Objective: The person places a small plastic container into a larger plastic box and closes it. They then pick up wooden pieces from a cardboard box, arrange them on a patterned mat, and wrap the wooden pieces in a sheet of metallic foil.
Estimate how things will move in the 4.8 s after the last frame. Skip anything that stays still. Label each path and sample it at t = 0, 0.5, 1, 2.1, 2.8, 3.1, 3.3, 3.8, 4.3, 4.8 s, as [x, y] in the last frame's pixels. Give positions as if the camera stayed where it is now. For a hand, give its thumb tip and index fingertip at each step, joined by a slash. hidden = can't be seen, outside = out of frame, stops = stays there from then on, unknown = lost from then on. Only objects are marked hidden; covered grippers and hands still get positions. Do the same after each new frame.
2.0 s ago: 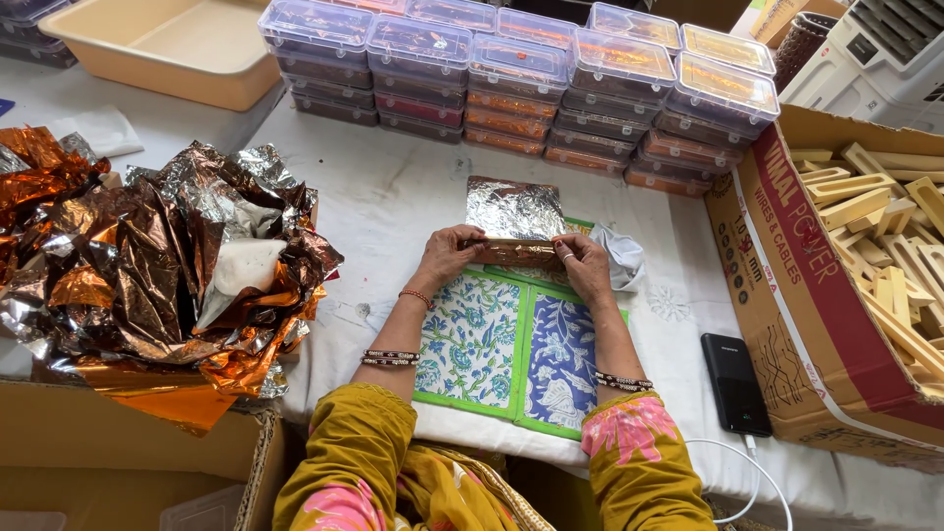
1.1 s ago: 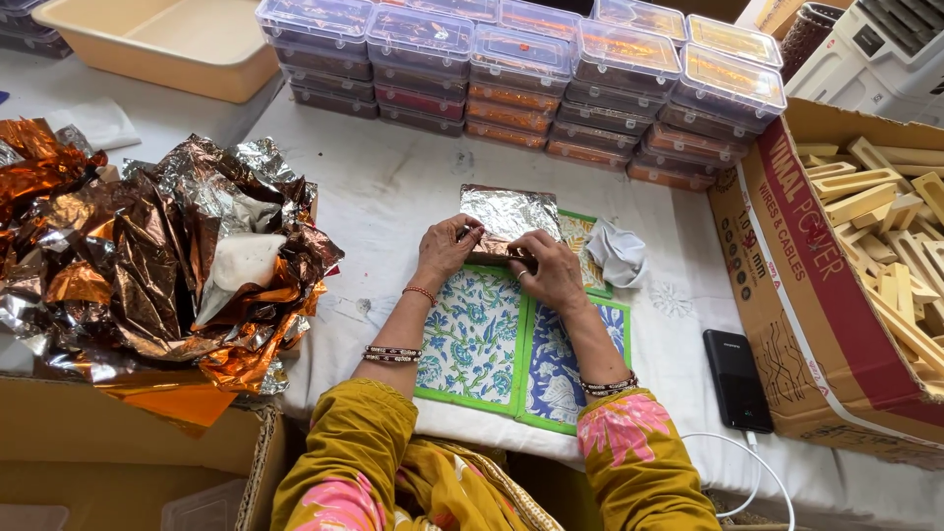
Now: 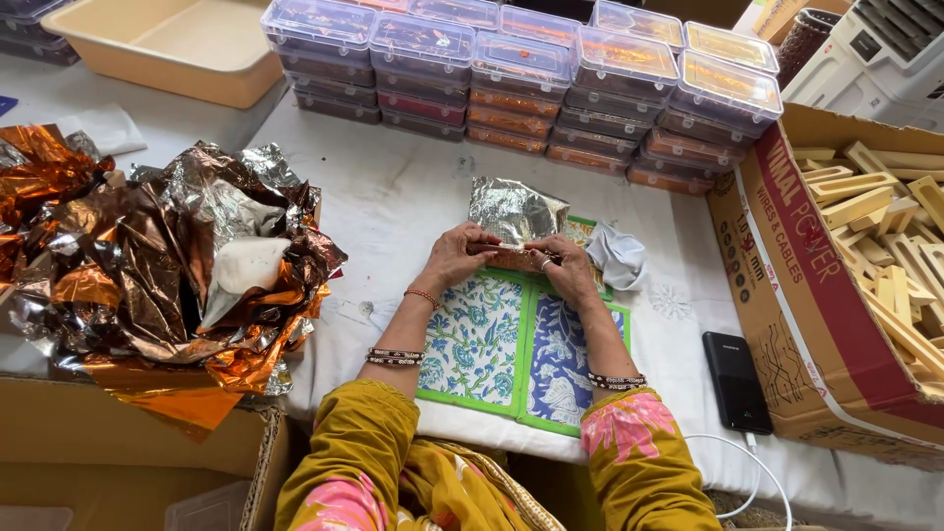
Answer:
copper and silver foil sheet: [516, 226] [521, 234] [523, 241] [527, 242] [516, 241] [515, 243] [516, 244] stops
right hand: [532, 255]/[526, 244] [546, 244]/[550, 250] [580, 229]/[581, 232] [592, 228]/[587, 236] [545, 262]/[546, 249] [546, 259]/[544, 245] [545, 255]/[544, 245] [547, 249]/[547, 246] [581, 228]/[580, 233] [563, 229]/[561, 224]

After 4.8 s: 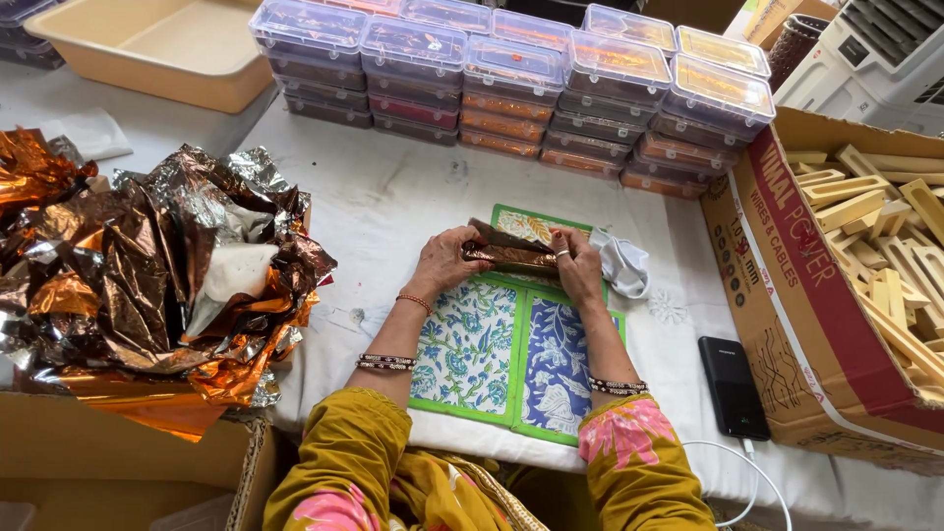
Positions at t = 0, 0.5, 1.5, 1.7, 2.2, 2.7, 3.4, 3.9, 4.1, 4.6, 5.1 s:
left hand: [489, 268]/[480, 248] [487, 268]/[484, 245] [487, 267]/[487, 245] [487, 267]/[488, 245] [487, 268]/[486, 246] [489, 268]/[488, 247] [491, 265]/[490, 247] [491, 250]/[484, 250] [490, 245]/[483, 244] [485, 269]/[488, 245] [488, 254]/[484, 250]
right hand: [555, 233]/[553, 228] [550, 243]/[545, 239] [545, 255]/[538, 252] [549, 256]/[548, 251] [583, 243]/[594, 220] [561, 242]/[561, 239] [545, 276]/[541, 256] [553, 259]/[552, 260] [555, 256]/[557, 262] [553, 267]/[560, 253] [560, 263]/[558, 257]

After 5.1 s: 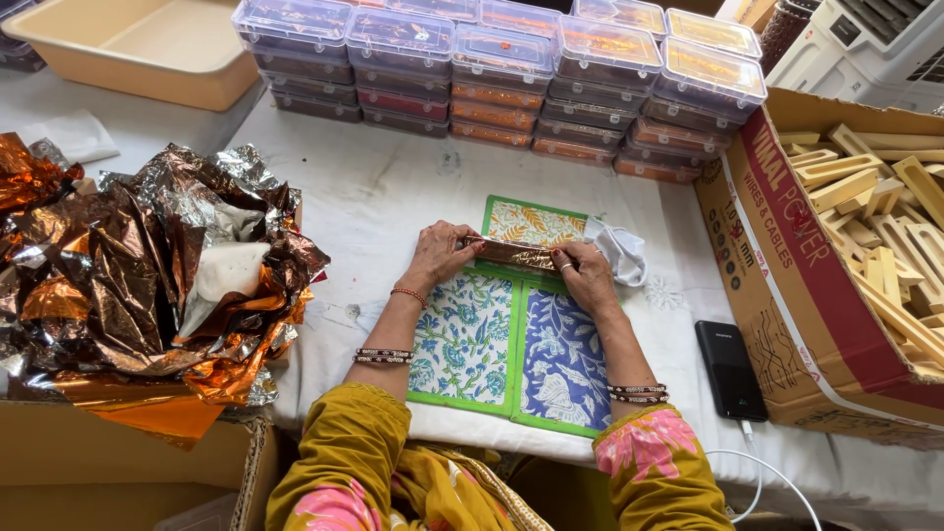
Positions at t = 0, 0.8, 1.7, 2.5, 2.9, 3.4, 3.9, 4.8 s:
right hand: [555, 253]/[552, 247] [553, 263]/[554, 245] [551, 263]/[556, 245] [556, 251]/[554, 246] [549, 272]/[550, 247] [553, 258]/[551, 250] [544, 271]/[541, 247] [546, 272]/[540, 246]

